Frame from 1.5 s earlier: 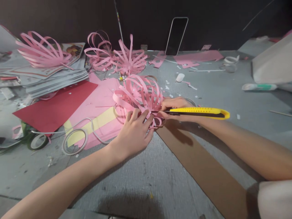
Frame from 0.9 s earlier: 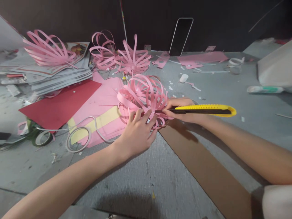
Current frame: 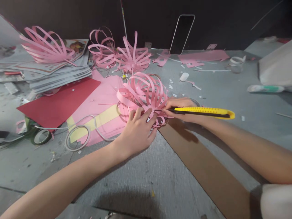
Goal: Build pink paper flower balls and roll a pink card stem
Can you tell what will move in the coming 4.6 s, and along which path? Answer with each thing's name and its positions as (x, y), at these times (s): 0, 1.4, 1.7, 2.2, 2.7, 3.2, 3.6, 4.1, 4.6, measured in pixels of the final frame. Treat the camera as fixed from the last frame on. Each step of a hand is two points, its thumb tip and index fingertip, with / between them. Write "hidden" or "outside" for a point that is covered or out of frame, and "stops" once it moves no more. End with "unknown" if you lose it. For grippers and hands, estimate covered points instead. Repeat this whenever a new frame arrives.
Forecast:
yellow utility knife: (201, 112) (202, 110) (201, 110) (199, 105) (198, 103) (196, 95) (198, 95) stops
right hand: (163, 112)/(166, 115) (164, 110)/(166, 113) (163, 110)/(165, 113) (161, 108)/(167, 112) (162, 107)/(168, 112) (162, 104)/(169, 110) stops

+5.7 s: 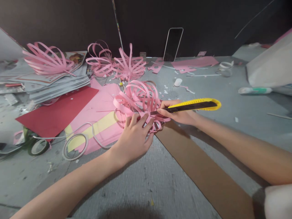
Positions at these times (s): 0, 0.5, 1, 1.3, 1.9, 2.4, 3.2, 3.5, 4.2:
yellow utility knife: (190, 106) (191, 105) (191, 104) (190, 104) (191, 105) (190, 104) (191, 106) (191, 107) (189, 134)
right hand: (158, 112)/(164, 115) (158, 112)/(166, 115) (159, 110)/(166, 115) (158, 111)/(165, 116) (159, 111)/(166, 116) (158, 111)/(166, 116) (158, 111)/(164, 116) (158, 112)/(163, 116) (162, 122)/(162, 126)

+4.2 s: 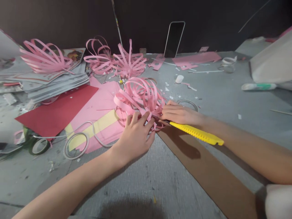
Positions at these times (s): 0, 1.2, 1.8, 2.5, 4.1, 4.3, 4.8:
yellow utility knife: (192, 131) (188, 136) (190, 135) (196, 121) hidden (196, 113) (197, 112)
right hand: (164, 120)/(164, 124) (163, 118)/(164, 123) (163, 118)/(164, 123) (160, 114)/(167, 118) unknown

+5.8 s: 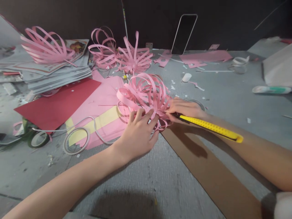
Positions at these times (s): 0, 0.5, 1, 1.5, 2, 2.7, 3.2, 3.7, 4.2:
yellow utility knife: (205, 126) (212, 116) (190, 112) (178, 124) stops
pink paper strip flower ball: (143, 97) (144, 96) (144, 87) (150, 90) (152, 91) (149, 95) (146, 96) (144, 96) (143, 97)
left hand: (158, 130)/(160, 116) (158, 127)/(159, 112) (147, 110)/(155, 97) (151, 121)/(169, 97) (153, 127)/(169, 106) (145, 117)/(149, 110) (157, 116)/(154, 114) (153, 112)/(151, 123) (155, 116)/(157, 127)
right hand: (168, 115)/(169, 120) (177, 101)/(177, 103) (179, 94)/(174, 85) (182, 88)/(172, 87) (172, 104)/(164, 103) (165, 106)/(163, 109) (165, 110)/(163, 113) (171, 102)/(175, 91) (167, 116)/(159, 114)

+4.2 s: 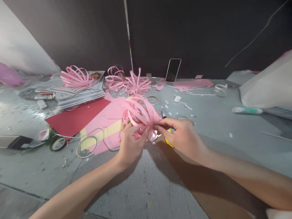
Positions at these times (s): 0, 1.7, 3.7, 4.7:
pink paper strip flower ball: (141, 113) (140, 113) (147, 114) (146, 121)
left hand: (149, 127)/(151, 135) (144, 127)/(149, 134) (149, 128)/(154, 122) (155, 130)/(154, 122)
right hand: (157, 127)/(152, 126) (155, 126)/(156, 130) (164, 125)/(161, 127) (164, 131)/(160, 134)

